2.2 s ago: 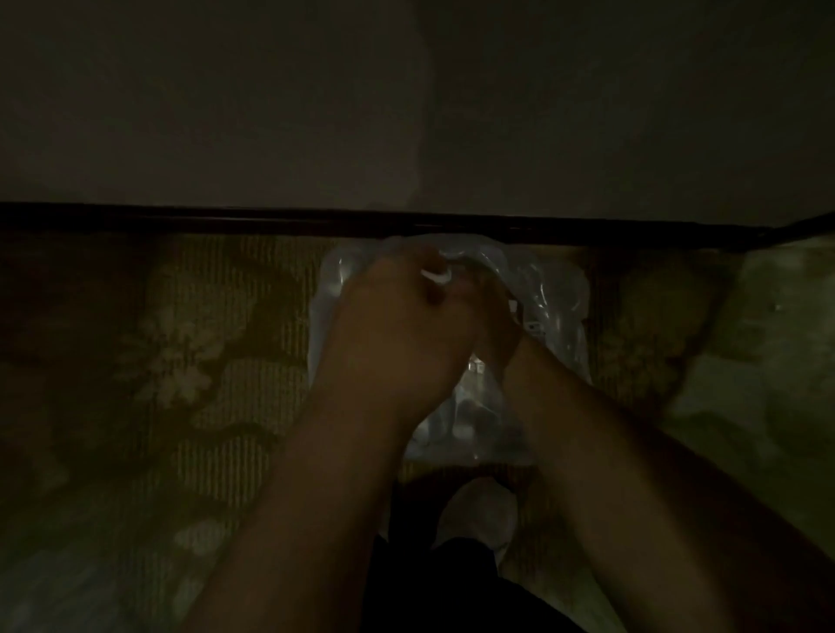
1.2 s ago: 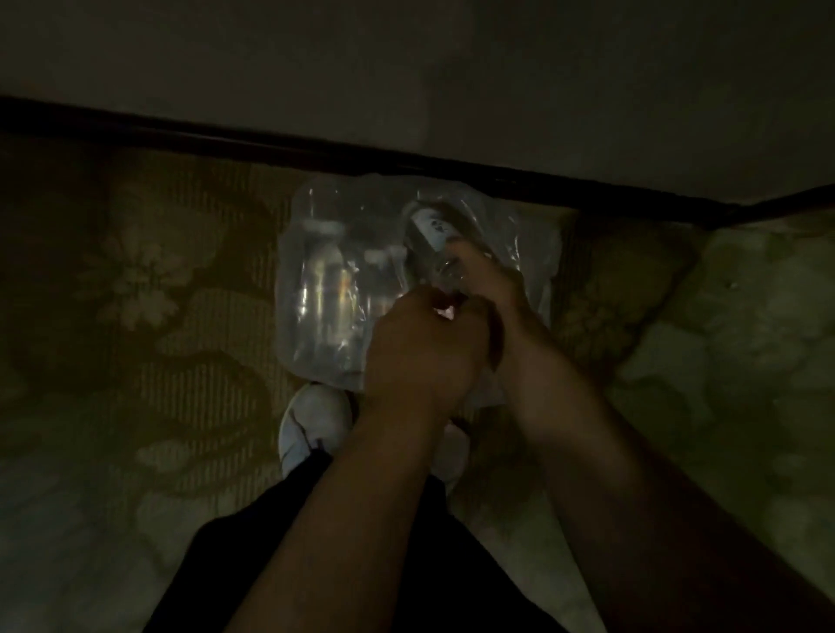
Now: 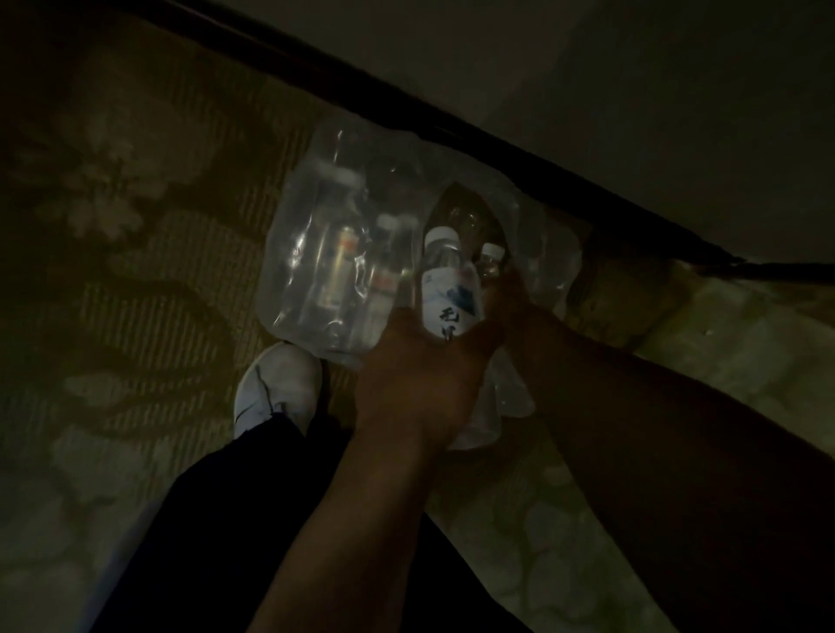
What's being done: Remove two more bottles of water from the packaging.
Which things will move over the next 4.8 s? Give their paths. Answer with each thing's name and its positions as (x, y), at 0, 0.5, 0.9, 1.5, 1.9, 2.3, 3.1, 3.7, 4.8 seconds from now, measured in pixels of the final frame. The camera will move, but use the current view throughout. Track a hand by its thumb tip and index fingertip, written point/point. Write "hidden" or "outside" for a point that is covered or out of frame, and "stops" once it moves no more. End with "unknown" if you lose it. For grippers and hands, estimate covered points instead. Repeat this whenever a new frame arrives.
clear water bottle with white cap: (451, 320) (449, 310) (449, 306) (492, 199) hidden hidden hidden hidden hidden
left hand: (508, 310)/(461, 316) (499, 307)/(454, 307) (482, 354)/(432, 305) (580, 403)/(448, 128) unknown

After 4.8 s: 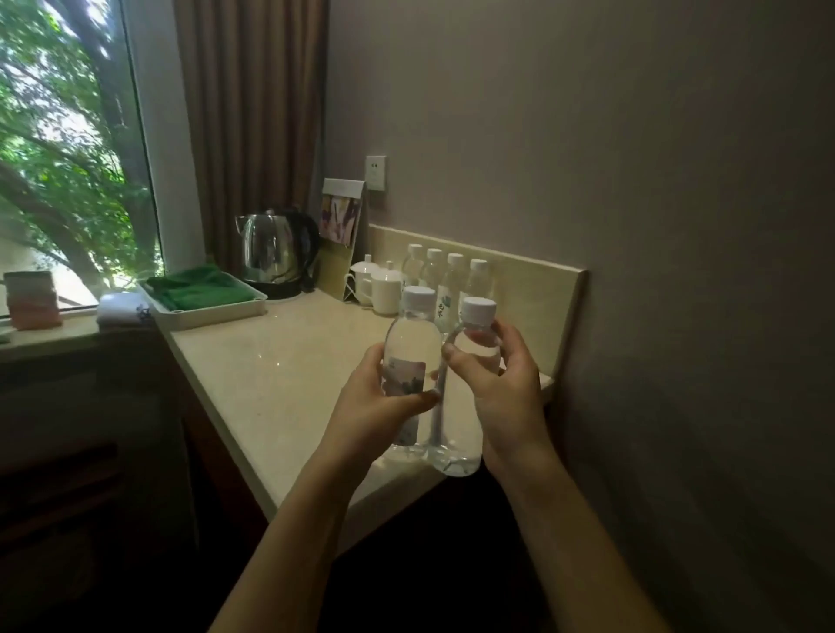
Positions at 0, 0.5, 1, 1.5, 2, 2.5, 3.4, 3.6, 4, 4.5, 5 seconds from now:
clear water bottle with white cap: (411, 372) (395, 349) (398, 350) (408, 349) (428, 342) (456, 334) (490, 315) (492, 313) (495, 315) stops
clear water bottle with white cap: (466, 388) (427, 354) (406, 346) (418, 350) (447, 346) (476, 335) (501, 311) stops
left hand: (439, 391)/(418, 348) (422, 373)/(405, 335) (402, 388)/(408, 343) (410, 387)/(412, 351) (433, 377)/(429, 350) (462, 363)/(448, 343) (493, 333)/(474, 334) (495, 333)/(477, 336) (496, 338)/(477, 339) (499, 339)/(482, 345) (499, 338)/(481, 346)
right hand: (443, 338)/(471, 307) (421, 320)/(467, 305) (414, 374)/(449, 352) (418, 391)/(459, 359) (442, 379)/(484, 357) (469, 364)/(507, 361) (498, 339)/(532, 346) (502, 340)/(534, 346) stops

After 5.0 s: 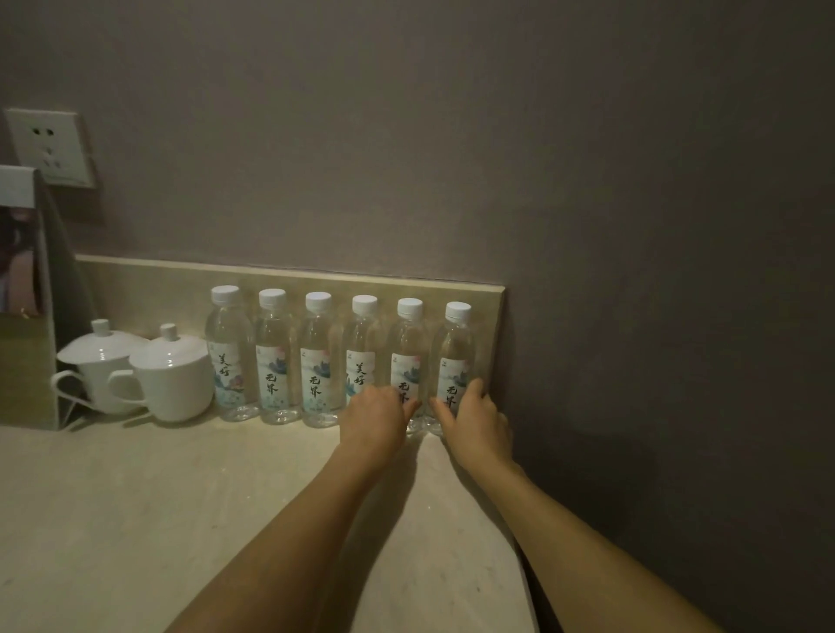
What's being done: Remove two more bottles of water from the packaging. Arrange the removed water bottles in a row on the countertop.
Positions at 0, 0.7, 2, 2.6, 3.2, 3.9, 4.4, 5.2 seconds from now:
left hand: (417, 397)/(390, 414) (416, 410)/(395, 412) (408, 405)/(380, 401) (370, 399)/(356, 408) (392, 410)/(373, 404) (625, 400)/(577, 402) outside outside
right hand: (436, 395)/(467, 391) (435, 413)/(468, 398) (427, 425)/(460, 408) (432, 420)/(465, 415) (435, 419)/(462, 406) (604, 398)/(613, 388) outside outside

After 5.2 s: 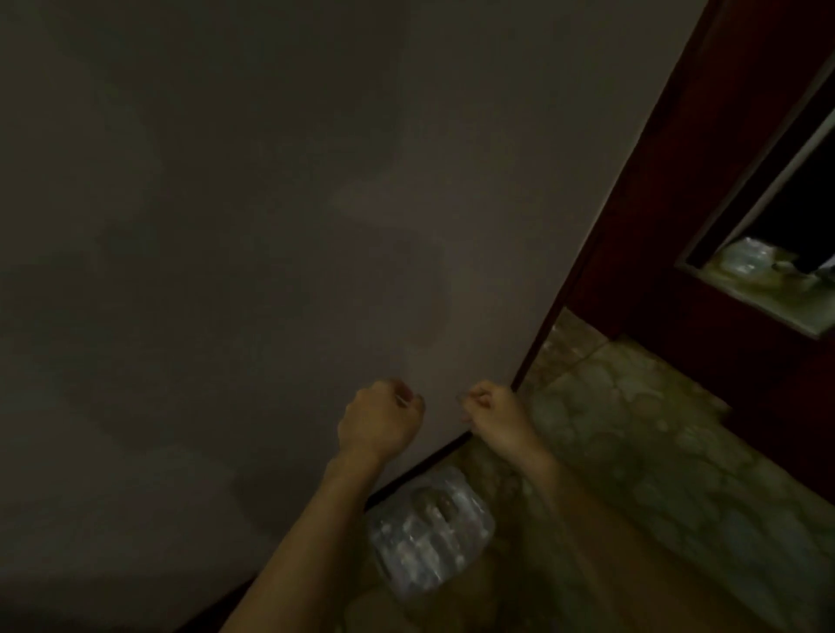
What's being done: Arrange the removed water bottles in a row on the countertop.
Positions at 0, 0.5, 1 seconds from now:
left hand: (422, 394)/(418, 397) (456, 478)/(462, 483) (469, 503)/(472, 499)
right hand: (460, 397)/(461, 406) (487, 478)/(484, 476) (485, 517)/(483, 519)

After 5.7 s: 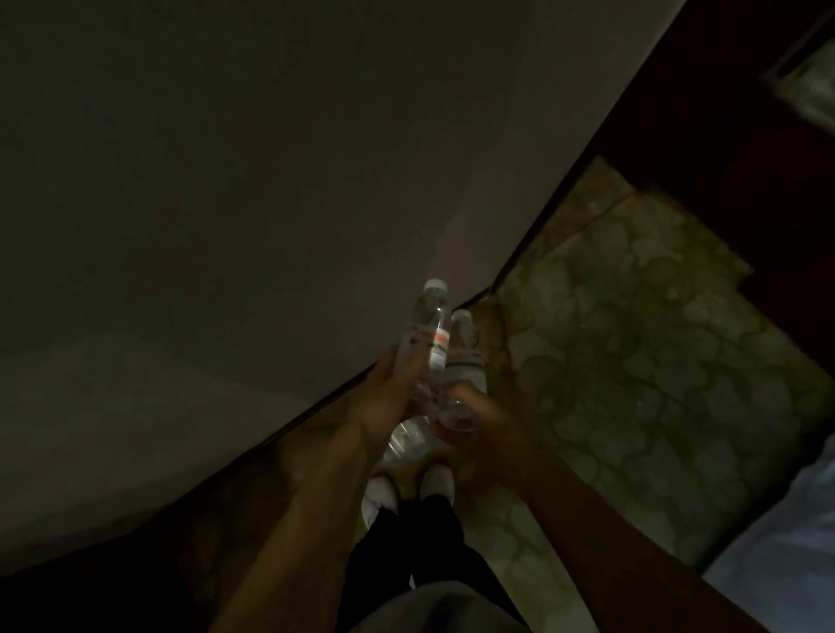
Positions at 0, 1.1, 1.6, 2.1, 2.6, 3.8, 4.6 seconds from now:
clear water bottle with white cap: (428, 343) outside hidden hidden hidden hidden hidden
clear water bottle with white cap: (461, 371) (392, 524) hidden hidden hidden hidden hidden
left hand: (429, 340)/(434, 343) outside unknown
right hand: (441, 387)/(444, 391) outside/(401, 452) unknown

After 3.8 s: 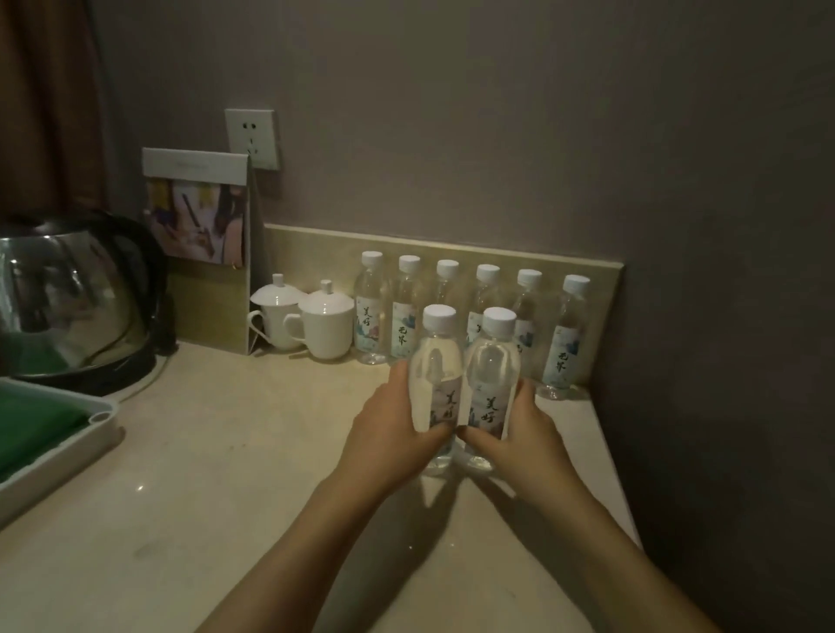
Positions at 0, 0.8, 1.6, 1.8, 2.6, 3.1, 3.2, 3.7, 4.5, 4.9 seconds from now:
clear water bottle with white cap: (436, 390) (381, 340) (381, 326) (377, 325) (383, 326) (381, 325) (382, 325) (380, 325) (369, 321) (366, 313)
clear water bottle with white cap: (488, 392) (423, 344) (407, 329) (409, 328) (409, 328) (410, 327) (411, 327) (408, 327) (406, 327) (405, 318)
left hand: (462, 419)/(432, 365) (398, 370)/(378, 336) (391, 357)/(384, 341) (396, 353)/(378, 342) (389, 360)/(378, 343) (389, 362)/(376, 342) (389, 361)/(376, 343) (387, 360)/(375, 341) (385, 355)/(365, 346) (418, 351)/(407, 366)
right hand: (454, 431)/(496, 385) (398, 372)/(444, 347) (390, 355)/(431, 343) (389, 354)/(433, 342) (398, 359)/(432, 351) (400, 359)/(434, 353) (400, 360)/(434, 353) (398, 361)/(429, 357) (388, 362)/(430, 354) (430, 351)/(469, 348)

